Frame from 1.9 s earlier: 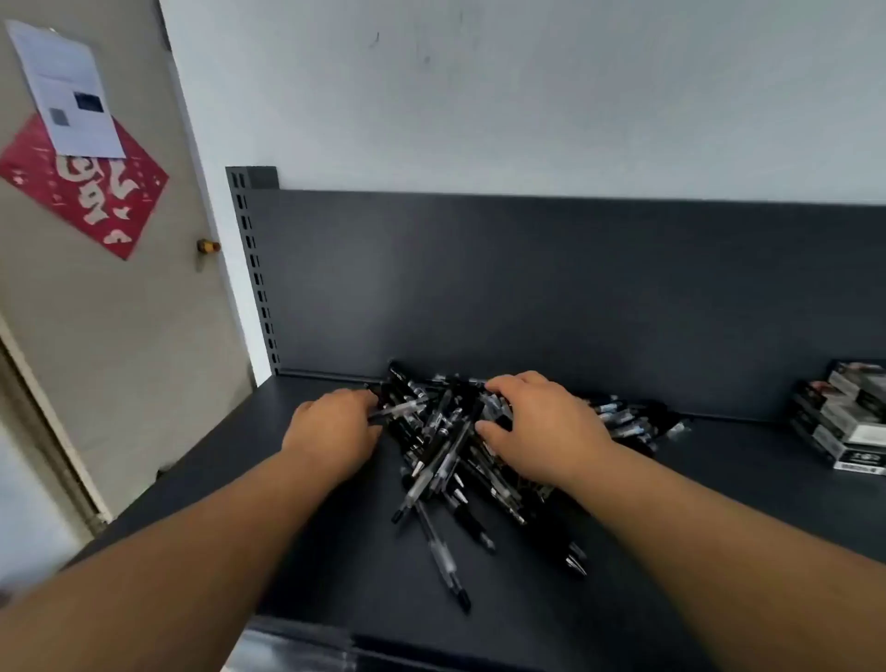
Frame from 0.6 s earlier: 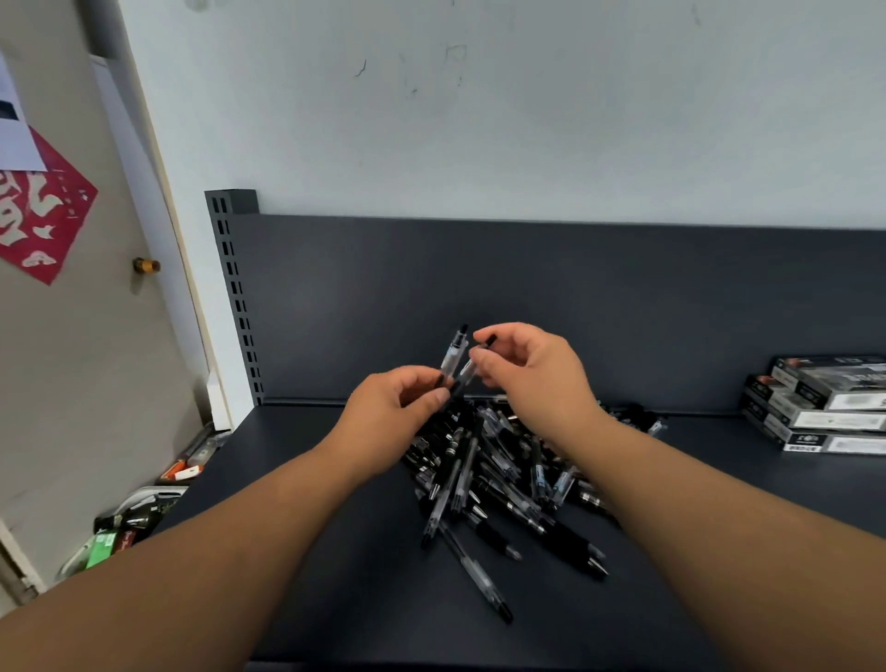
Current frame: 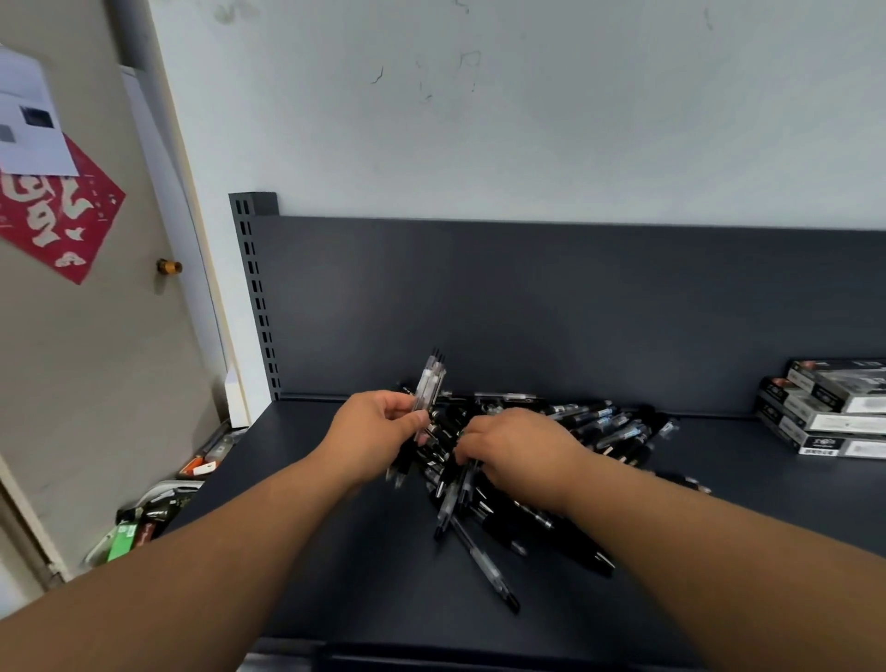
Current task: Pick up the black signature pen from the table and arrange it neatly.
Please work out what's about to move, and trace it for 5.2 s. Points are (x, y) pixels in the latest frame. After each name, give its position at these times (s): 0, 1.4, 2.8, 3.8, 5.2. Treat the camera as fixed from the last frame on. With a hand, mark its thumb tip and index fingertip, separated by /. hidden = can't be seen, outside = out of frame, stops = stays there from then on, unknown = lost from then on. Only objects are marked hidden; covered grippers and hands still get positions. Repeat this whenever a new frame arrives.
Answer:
clear pen with black grip: (419, 402) (248, 542) (259, 534) stops
clear pen with black grip: (428, 402) (258, 543) (269, 537) stops
clear pen with black grip: (451, 499) (265, 546) (279, 538) stops
clear pen with black grip: hidden hidden hidden (607, 407) (501, 395)
pair of clear pens with black grips: hidden hidden hidden (642, 463) (516, 410)
left hand: (425, 417)/(428, 412) (254, 533)/(251, 521) (562, 464)/(550, 441) (611, 389)/(612, 379) (521, 372)/(515, 360)
right hand: (483, 452)/(449, 450) (261, 550)/(280, 524) (595, 476)/(559, 455) (638, 474)/(667, 483) (517, 412)/(509, 409)

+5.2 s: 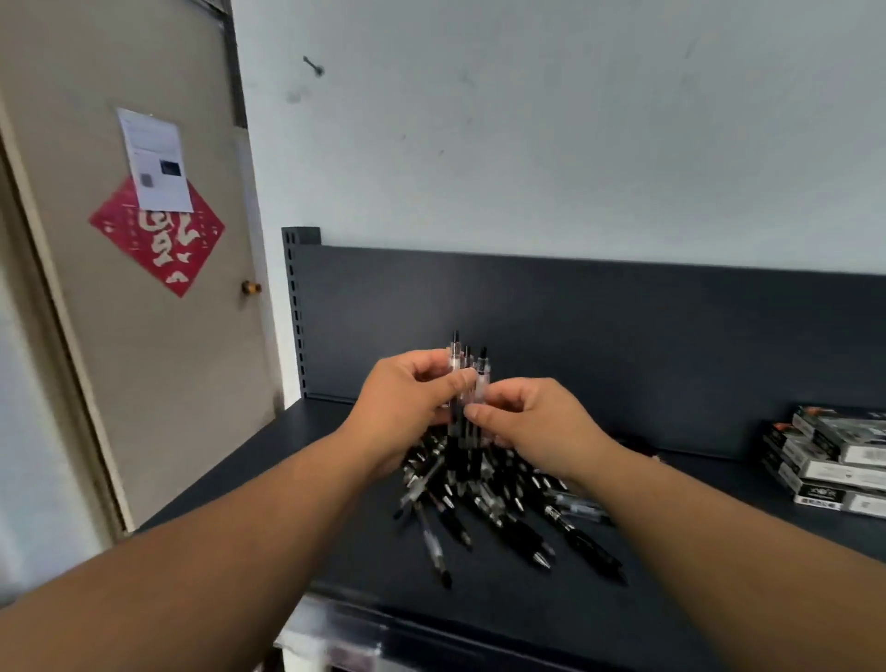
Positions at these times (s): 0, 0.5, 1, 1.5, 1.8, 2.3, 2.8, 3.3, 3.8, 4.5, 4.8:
clear pen with black grip: (455, 395) (255, 453) (249, 498) (257, 504) (258, 503) (253, 503) hidden hidden hidden hidden hidden
pair of clear pens with black grips: (475, 413) (318, 484) (320, 495) (323, 505) (306, 504) (296, 509) (306, 512) hidden hidden hidden hidden
black retractable pen: hidden hidden hidden hidden hidden hidden hidden hidden hidden (448, 459) (462, 426)
left hand: (472, 376)/(472, 367) (290, 413)/(277, 415) (283, 460)/(274, 447) (286, 482)/(283, 453) (283, 479)/(284, 445) (282, 482)/(286, 448) (307, 476)/(304, 442) (407, 451)/(402, 439) (437, 463)/(419, 477) (440, 466)/(440, 463) (460, 452)/(450, 450)
right hand: (464, 409)/(461, 408) (296, 465)/(306, 470) (287, 472)/(312, 487) (304, 487)/(320, 473) (280, 495)/(303, 472) (275, 511)/(287, 494) (341, 464)/(350, 453) (460, 461)/(459, 452) (496, 489)/(503, 478) (512, 521)/(504, 501) (518, 504)/(513, 470)

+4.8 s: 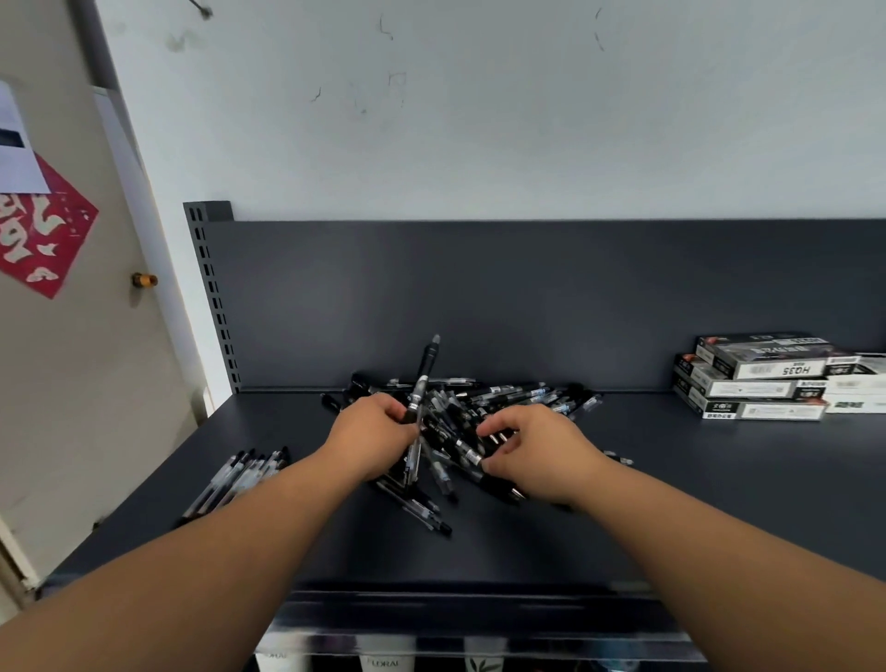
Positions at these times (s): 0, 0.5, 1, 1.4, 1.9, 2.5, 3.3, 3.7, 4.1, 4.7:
black retractable pen: (419, 395) (451, 386) (482, 403) (503, 405) (642, 398) (767, 501) (785, 513) (767, 503) stops
black retractable pen: (471, 454) (477, 412) (496, 404) (520, 405) (664, 404) (794, 513) (802, 514) (785, 505) stops
black retractable pen: hidden hidden (539, 480) (553, 460) (688, 379) (808, 519) (826, 520) (806, 508) stops
left hand: (419, 421)/(408, 421) (473, 422)/(470, 412) (503, 393)/(501, 400) (525, 398)/(526, 402) (664, 398)/(662, 404) (779, 493)/(748, 493) (760, 490)/(732, 460) (658, 451)/(621, 408) (453, 428)/(437, 397) (430, 448)/(429, 419)
right hand: (483, 460)/(473, 430) (484, 433)/(475, 409) (561, 442)/(550, 436) (560, 463)/(561, 458) (672, 376)/(668, 356) (770, 462)/(762, 424) (780, 490)/(763, 458) (668, 450)/(662, 419) (501, 431)/(493, 408) (447, 455)/(460, 434)

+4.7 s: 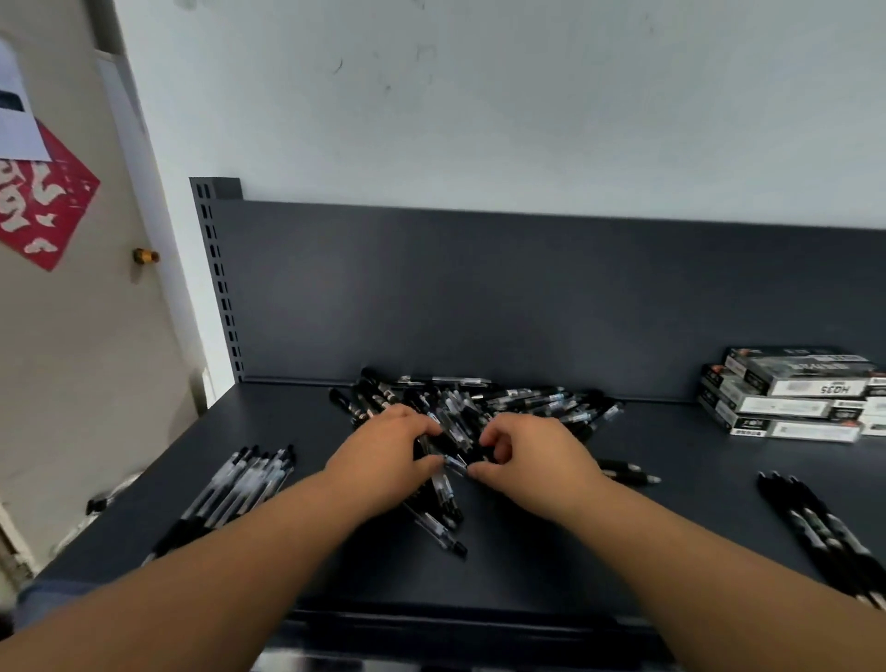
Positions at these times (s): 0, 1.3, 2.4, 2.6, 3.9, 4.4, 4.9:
clear pen with black grip: (438, 479) (246, 392) (219, 507) (217, 505) hidden hidden hidden
clear pen with black grip: (464, 464) (303, 459) (267, 515) (270, 513) hidden hidden hidden
left hand: (446, 456)/(445, 423) (258, 400)/(241, 334) (250, 479)/(254, 446) (242, 477)/(240, 457) (364, 427)/(362, 408) (330, 403)/(358, 383) (342, 403)/(369, 393)
right hand: (466, 465)/(479, 442) (323, 401)/(329, 376) (249, 516)/(275, 446) (250, 511)/(278, 440) (413, 434)/(414, 395) (378, 399)/(379, 378) (398, 398)/(399, 382)

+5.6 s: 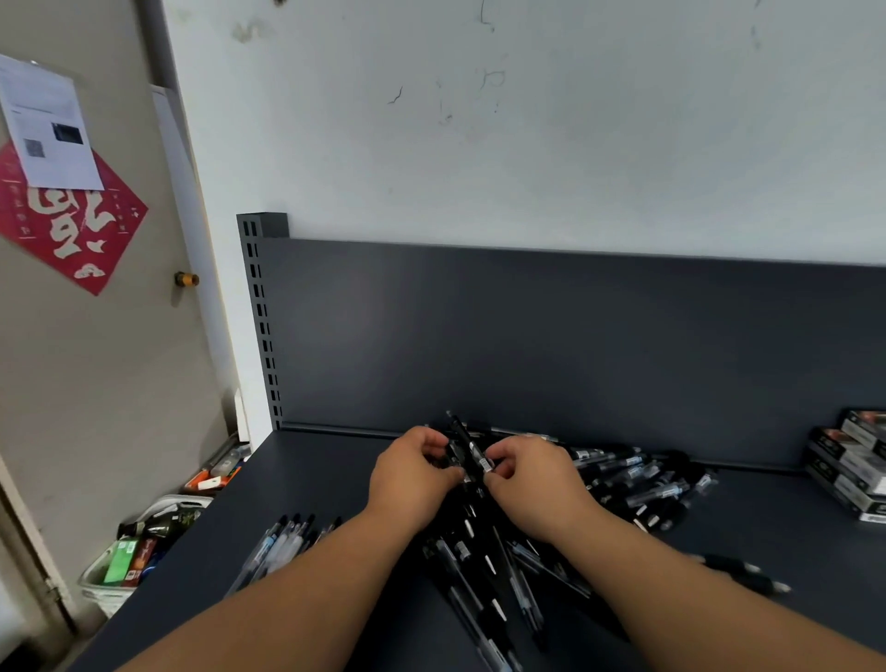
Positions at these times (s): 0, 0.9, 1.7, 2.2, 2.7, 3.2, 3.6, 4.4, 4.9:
black retractable pen: (457, 474) (659, 505) outside outside hidden hidden hidden hidden hidden
black retractable pen: (478, 456) (711, 509) outside outside hidden hidden hidden hidden hidden
clear pen with black grip: hidden hidden (760, 592) (760, 592) (760, 592) (733, 573) (794, 549) (394, 572) (192, 619)
clear pen with black grip: hidden hidden (758, 602) (758, 602) (758, 602) (737, 588) (802, 571) (469, 608) (263, 660)
left hand: (465, 465)/(448, 437) (674, 497)/(642, 461) outside outside/(844, 563) (660, 546)/(646, 512) (675, 555)/(648, 508) (742, 539)/(737, 573) (405, 535)/(381, 497) (241, 582)/(230, 572)
right hand: (484, 468)/(481, 444) (697, 499)/(685, 493) outside outside (749, 578)/(721, 525) (727, 589)/(715, 568) (751, 568)/(759, 578) (443, 603)/(444, 568) (276, 640)/(317, 582)

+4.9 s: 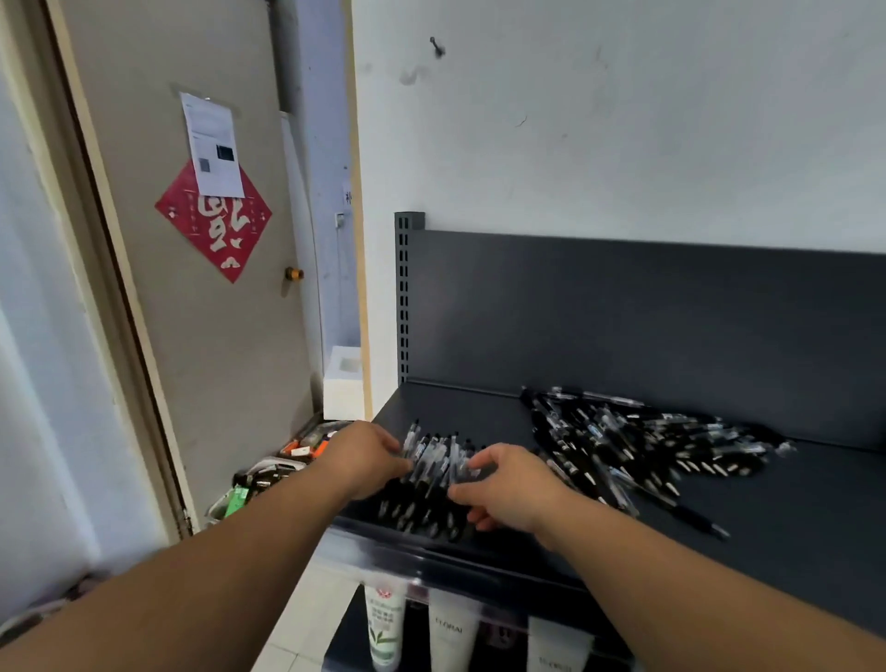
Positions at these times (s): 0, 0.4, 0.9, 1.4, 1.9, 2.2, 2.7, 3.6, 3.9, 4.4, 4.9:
clear pen with black grip: hidden hidden hidden hidden (618, 452) (610, 406) (603, 412) (570, 399) (573, 398) (525, 393) (372, 446)
clear pen with black grip: hidden hidden hidden hidden hidden (635, 441) (618, 427) (581, 400) (585, 399) (536, 393) (383, 447)
clear pen with black grip: hidden hidden hidden hidden hidden hidden hidden (610, 422) (616, 410) (574, 405) (458, 460)
left hand: (413, 464)/(401, 460) (409, 464)/(402, 459) (453, 449)/(442, 424) (575, 465)/(568, 455) (630, 462)/(636, 437) (618, 410)/(624, 403) (617, 410)/(618, 416) (583, 396)/(585, 401) (587, 392)/(589, 397) (540, 374)/(543, 382) (392, 427)/(381, 447)
right hand: (449, 493)/(468, 467) (437, 493)/(461, 449) (481, 473)/(496, 433) (618, 485)/(633, 496) (651, 443)/(658, 465) (627, 446)/(644, 435) (633, 455)/(628, 439) (595, 421)/(604, 411) (610, 403)/(609, 415) (573, 369)/(565, 382) (454, 417)/(455, 425)

